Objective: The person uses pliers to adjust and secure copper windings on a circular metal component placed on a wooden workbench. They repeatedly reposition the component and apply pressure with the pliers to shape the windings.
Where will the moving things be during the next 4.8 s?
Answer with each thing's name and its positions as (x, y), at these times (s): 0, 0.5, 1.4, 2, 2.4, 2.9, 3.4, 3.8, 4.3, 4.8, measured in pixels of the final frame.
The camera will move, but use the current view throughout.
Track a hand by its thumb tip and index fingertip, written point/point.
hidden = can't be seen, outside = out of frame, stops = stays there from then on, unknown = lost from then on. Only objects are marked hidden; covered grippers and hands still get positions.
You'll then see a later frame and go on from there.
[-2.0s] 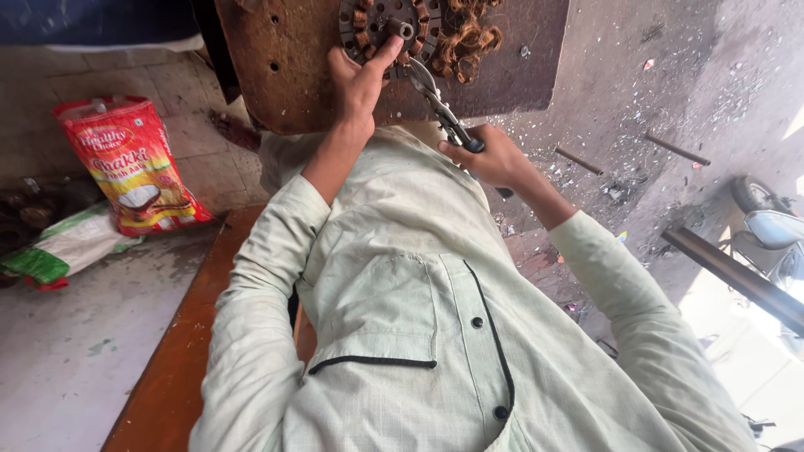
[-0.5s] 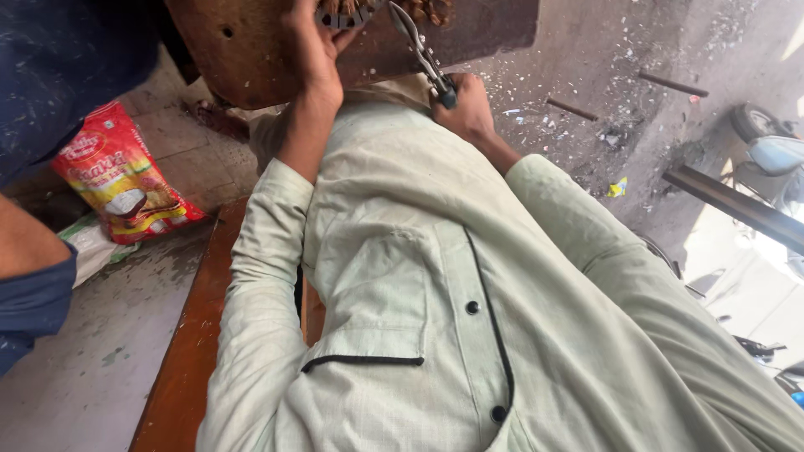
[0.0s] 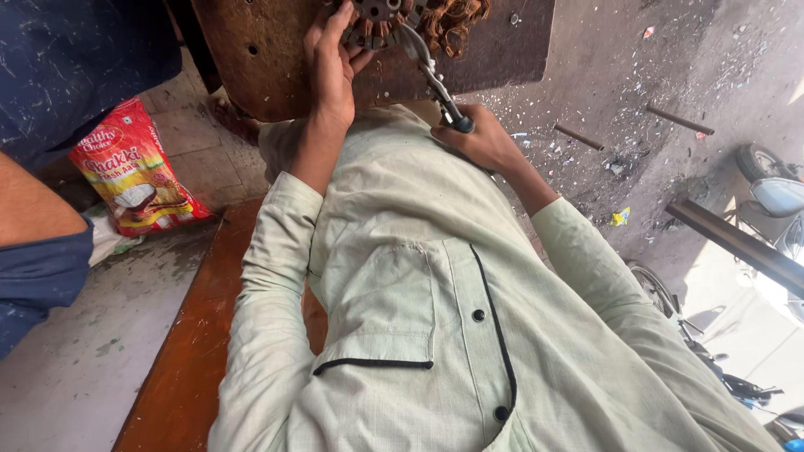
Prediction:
round metal stator with copper windings: (374, 10) outside outside outside (377, 1) (378, 3) outside stops
black-handled cutting pliers: (437, 85) (436, 87) (417, 77) (437, 91) (433, 92) (429, 79) (437, 84) (442, 81) (450, 79) (448, 89)
left hand: (338, 13)/(345, 2) (368, 14)/(356, 9) (365, 10)/outside (369, 11)/outside (378, 18)/outside (379, 17)/outside (375, 27)/outside (375, 27)/outside (375, 11)/outside (378, 20)/outside
right hand: (438, 134)/(454, 138) (435, 129)/(444, 131) (420, 125)/(433, 129) (437, 142)/(444, 135) (425, 131)/(440, 132) (426, 131)/(444, 135) (430, 134)/(453, 145) (431, 126)/(454, 132) (445, 122)/(466, 127) (445, 133)/(459, 140)

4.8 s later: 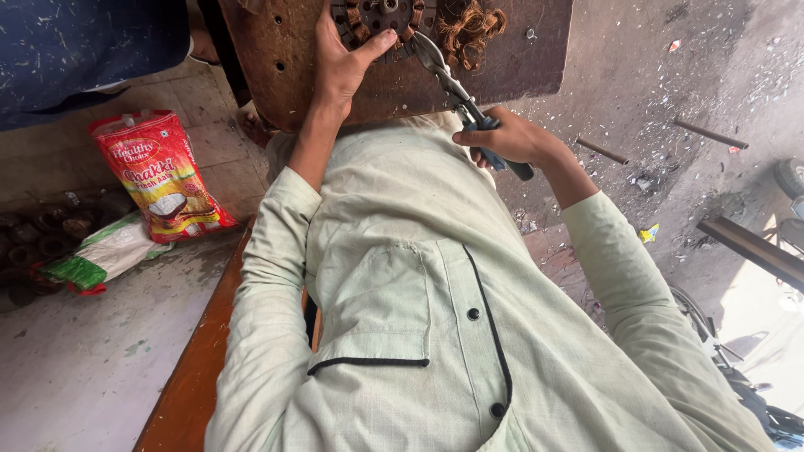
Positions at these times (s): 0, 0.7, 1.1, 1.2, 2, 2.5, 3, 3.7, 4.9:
round metal stator with copper windings: (383, 8) (384, 16) (383, 11) (383, 13) (392, 25) (395, 21) (390, 8) (384, 12) (390, 13)
left hand: (391, 36)/outside (394, 33)/(383, 9) (396, 29)/(382, 3) (396, 32)/(384, 4) (402, 38)/outside (398, 37)/outside (400, 35)/outside (394, 33)/(378, 3) (405, 39)/(385, 6)
right hand: (456, 142)/(471, 149) (470, 143)/(474, 149) (466, 140)/(483, 138) (468, 145)/(478, 149) (453, 143)/(463, 122) (455, 136)/(466, 134) (458, 147)/(469, 137) (458, 144)/(465, 134) (457, 154)/(464, 140)

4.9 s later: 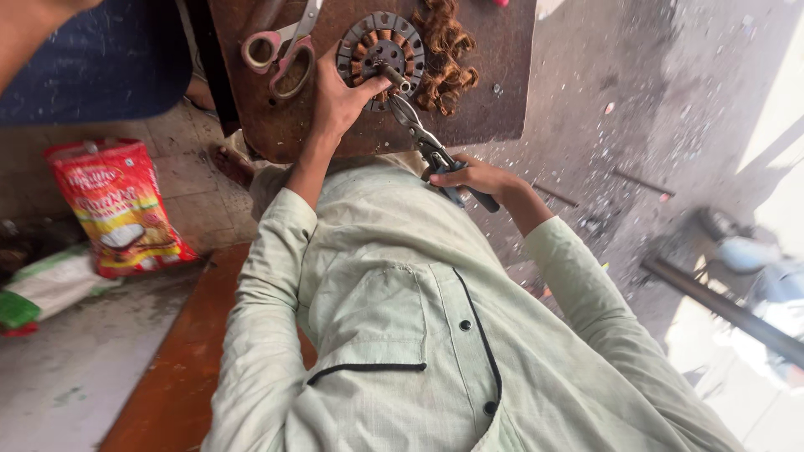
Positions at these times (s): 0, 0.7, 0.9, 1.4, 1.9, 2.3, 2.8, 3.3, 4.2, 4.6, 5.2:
left hand: (393, 80)/(377, 51) (369, 90)/(357, 75) (342, 80)/(339, 73) (364, 88)/(374, 80) (380, 84)/(378, 82) (386, 85)/(376, 86) (386, 86)/(362, 92) (385, 83)/(386, 84) (390, 80)/(391, 82) (391, 82)/(386, 85) (389, 81)/(383, 81)
right hand: (436, 184)/(441, 174) (438, 183)/(441, 177) (437, 190)/(441, 184) (438, 187)/(446, 179) (437, 185)/(436, 178) (437, 187)/(432, 180) (444, 190)/(432, 178) (435, 181)/(447, 186) (430, 177)/(435, 184) (420, 174)/(441, 183) (434, 185)/(447, 180)

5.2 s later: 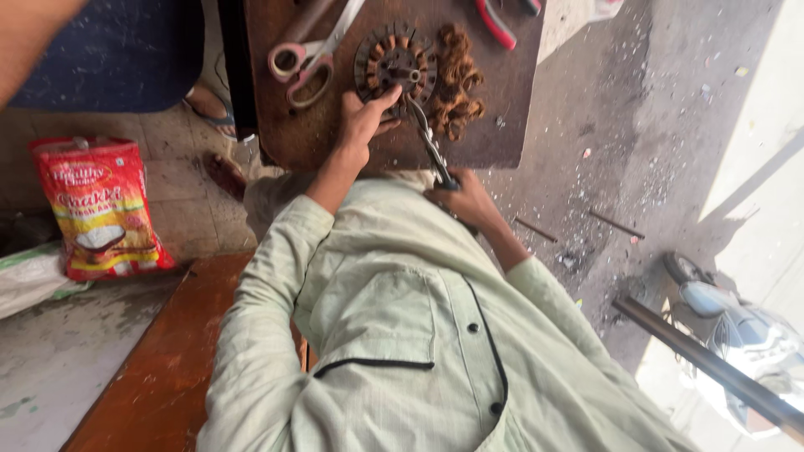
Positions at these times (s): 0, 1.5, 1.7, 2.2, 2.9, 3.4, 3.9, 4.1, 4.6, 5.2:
round metal stator with copper windings: (396, 68) (395, 87) (398, 79) (401, 78) (402, 90) (401, 81) stops
black-handled cutting pliers: (431, 148) (436, 163) (432, 160) (425, 161) (427, 173) (443, 166) (437, 163) stops
left hand: (398, 92)/(391, 92) (402, 106)/(401, 102) (403, 103)/(402, 98) (407, 104)/(406, 98) (405, 98)/(401, 98) (408, 97)/(405, 95) (404, 99)/(404, 100) (405, 100)/(405, 99) (406, 102)/(404, 99) (406, 97)/(398, 91)
right hand: (428, 197)/(440, 194) (437, 202)/(440, 190) (432, 199)/(440, 196) (420, 198)/(435, 196) (420, 194)/(435, 187) (442, 205)/(450, 192) (436, 199)/(444, 199) (427, 205)/(440, 201) (429, 205)/(444, 202) (421, 188)/(447, 183)

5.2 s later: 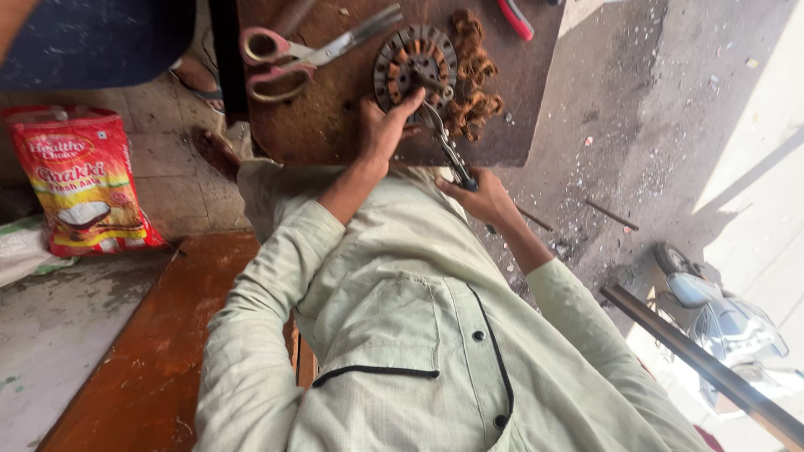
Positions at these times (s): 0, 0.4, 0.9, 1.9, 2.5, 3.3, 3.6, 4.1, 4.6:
round metal stator with copper windings: (416, 69) (411, 54) (400, 60) (392, 58) (399, 59) (401, 58) (405, 60) (414, 63) (402, 59)
black-handled cutting pliers: (450, 152) (435, 135) (438, 145) (427, 149) (426, 152) (435, 146) (429, 146) (429, 150) (434, 153)
left hand: (420, 89)/(412, 81) (416, 79)/(413, 75) (390, 81)/(387, 74) (394, 83)/(397, 84) (398, 84)/(402, 87) (402, 85)/(403, 83) (405, 84)/(407, 88) (411, 81)/(411, 84) (401, 77)/(405, 86)
right hand: (435, 182)/(462, 174) (430, 186)/(446, 194) (433, 188)/(442, 190) (426, 193)/(438, 195) (429, 205)/(430, 191) (429, 190)/(439, 188) (424, 188)/(437, 191) (421, 181)/(437, 192) (427, 189)/(440, 184)

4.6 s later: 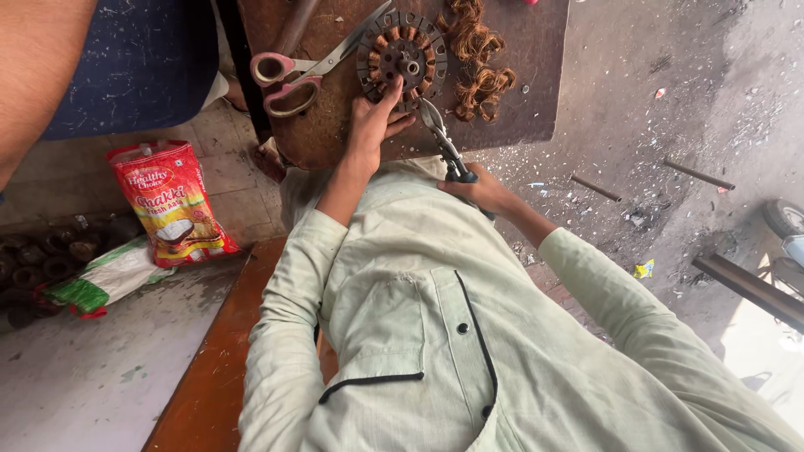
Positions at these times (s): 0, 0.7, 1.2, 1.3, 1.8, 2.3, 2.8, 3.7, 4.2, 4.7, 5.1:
round metal stator with copper windings: (401, 60) (402, 55) (399, 54) (399, 62) (401, 54) (397, 58) (398, 63) (402, 57) (410, 71) (408, 48) (416, 52)
black-handled cutting pliers: (448, 148) (440, 134) (445, 135) (447, 145) (455, 143) (444, 143) (443, 134) (450, 128) (448, 132) (452, 137) (454, 141)
left hand: (400, 78)/(408, 86) (406, 82)/(406, 79) (399, 77)/(405, 81) (397, 79)/(403, 80) (379, 71)/(388, 79) (394, 77)/(402, 85) (394, 71)/(405, 79) (400, 74)/(408, 75) (406, 78)/(415, 82) (408, 70)/(414, 77) (413, 75)/(420, 81)
right hand: (443, 185)/(459, 178) (435, 182)/(457, 174) (438, 181)/(460, 174) (441, 183)/(464, 175) (452, 179)/(473, 187) (448, 172)/(456, 179) (436, 173)/(464, 179) (448, 174)/(459, 168) (443, 176)/(468, 160) (448, 174)/(466, 165) (446, 176)/(461, 178)

